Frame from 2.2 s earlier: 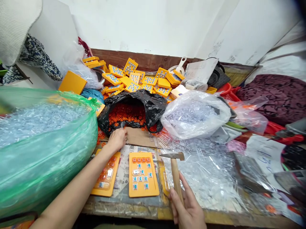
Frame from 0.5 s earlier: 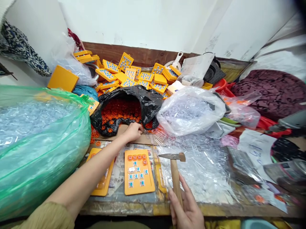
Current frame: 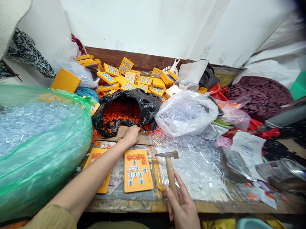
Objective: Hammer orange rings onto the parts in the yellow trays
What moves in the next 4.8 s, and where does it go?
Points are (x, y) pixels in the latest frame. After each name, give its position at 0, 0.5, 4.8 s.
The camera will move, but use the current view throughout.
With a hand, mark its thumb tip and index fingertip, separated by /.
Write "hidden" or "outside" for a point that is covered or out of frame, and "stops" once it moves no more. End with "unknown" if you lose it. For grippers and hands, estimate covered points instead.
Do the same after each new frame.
wooden-handled hammer: (171, 173) (169, 180) hidden
left hand: (141, 134)/(140, 133) (138, 150)/(142, 140) (128, 175)/(125, 155)
right hand: (167, 186)/(173, 173) (165, 196)/(168, 178) unknown

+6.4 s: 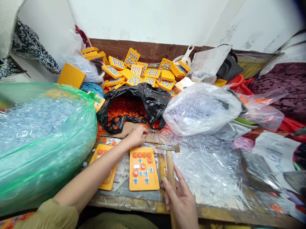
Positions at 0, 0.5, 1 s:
wooden-handled hammer: (170, 170) (170, 175) (171, 180)
left hand: (145, 136)/(149, 135) (138, 174)/(143, 161) (142, 162)/(142, 152)

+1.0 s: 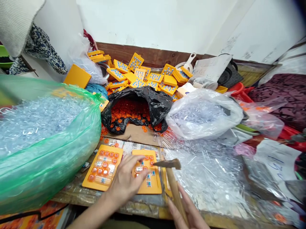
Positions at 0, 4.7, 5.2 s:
left hand: (145, 164)/(145, 154) (127, 130)/(128, 130) (155, 139)/(156, 138)

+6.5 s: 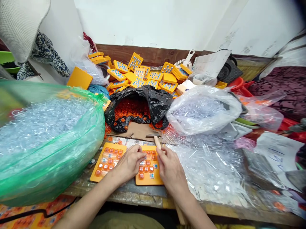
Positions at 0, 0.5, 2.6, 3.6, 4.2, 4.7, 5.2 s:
left hand: (143, 157)/(148, 159) (138, 157)/(146, 160) (172, 202)/(182, 190) (140, 162)/(133, 153) (150, 162)/(142, 152) (154, 170)/(145, 163) (149, 162)/(145, 155)
right hand: (159, 157)/(153, 149) (153, 156)/(147, 156) (188, 122)/(183, 119) (158, 168)/(158, 160) (160, 167)/(162, 163) (157, 172)/(164, 169) (174, 143)/(174, 136)

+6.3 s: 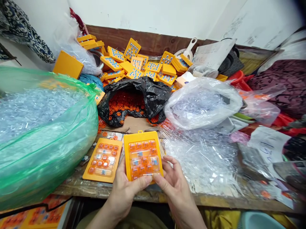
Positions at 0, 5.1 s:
right hand: (155, 172)/(162, 161) (131, 68)/(133, 65)

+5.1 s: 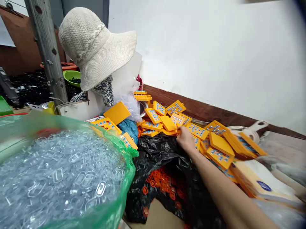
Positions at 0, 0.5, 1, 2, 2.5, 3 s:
yellow tray with blue parts: (194, 141) outside hidden hidden hidden hidden

